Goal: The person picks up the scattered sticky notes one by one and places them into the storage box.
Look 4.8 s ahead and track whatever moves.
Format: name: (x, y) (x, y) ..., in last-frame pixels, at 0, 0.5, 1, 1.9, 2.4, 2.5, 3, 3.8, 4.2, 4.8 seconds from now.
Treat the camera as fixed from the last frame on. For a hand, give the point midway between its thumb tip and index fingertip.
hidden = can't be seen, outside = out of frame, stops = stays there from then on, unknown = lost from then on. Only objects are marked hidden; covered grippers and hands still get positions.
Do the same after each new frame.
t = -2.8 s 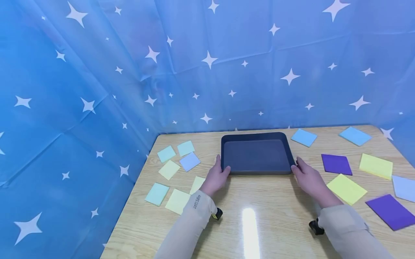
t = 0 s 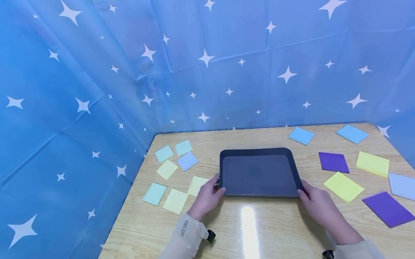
yellow sticky note pad: (344, 187) (344, 187) (342, 187) (344, 188) (338, 182) (335, 179) (317, 169) (288, 178) (286, 183) (281, 184)
right hand: (305, 184) (321, 174) (347, 177) (350, 185) (353, 172) (351, 169) (329, 160) (290, 168) (286, 174) (284, 177)

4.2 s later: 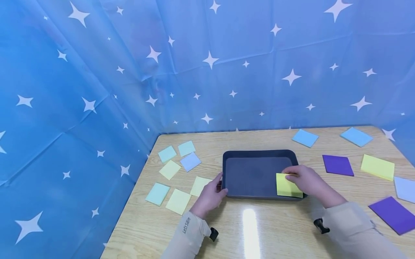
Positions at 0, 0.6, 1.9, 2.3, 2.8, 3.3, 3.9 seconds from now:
right hand: (289, 176) (287, 179) (289, 177) (294, 172) (307, 165) (329, 163) (357, 159)

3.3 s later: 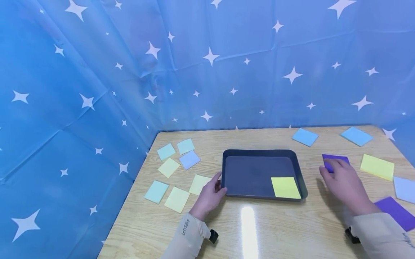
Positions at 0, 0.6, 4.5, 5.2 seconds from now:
yellow sticky note pad: (377, 167) (377, 167) hidden (327, 159)
right hand: (329, 162) (357, 158) unknown

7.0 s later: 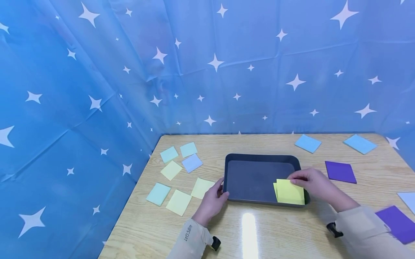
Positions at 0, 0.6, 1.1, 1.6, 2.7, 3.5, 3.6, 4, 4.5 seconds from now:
right hand: (294, 182) (292, 186) (292, 187) (293, 186) (301, 183) (319, 181) (321, 180) (329, 175) (341, 172)

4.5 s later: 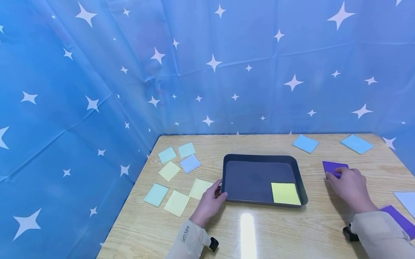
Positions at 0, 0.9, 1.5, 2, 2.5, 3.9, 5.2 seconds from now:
purple sticky note pad: (337, 171) (337, 172) (335, 174) (337, 173) (334, 172) (312, 162) (285, 170)
right hand: (338, 172) (343, 177) (345, 181) (349, 175) (356, 170) (327, 153) (294, 161)

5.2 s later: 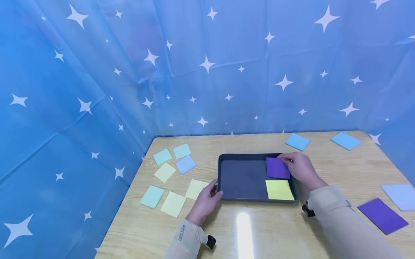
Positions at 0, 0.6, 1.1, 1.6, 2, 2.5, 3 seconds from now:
right hand: (286, 159) (284, 162) (283, 164) (285, 164) (287, 163) (293, 163) (298, 166)

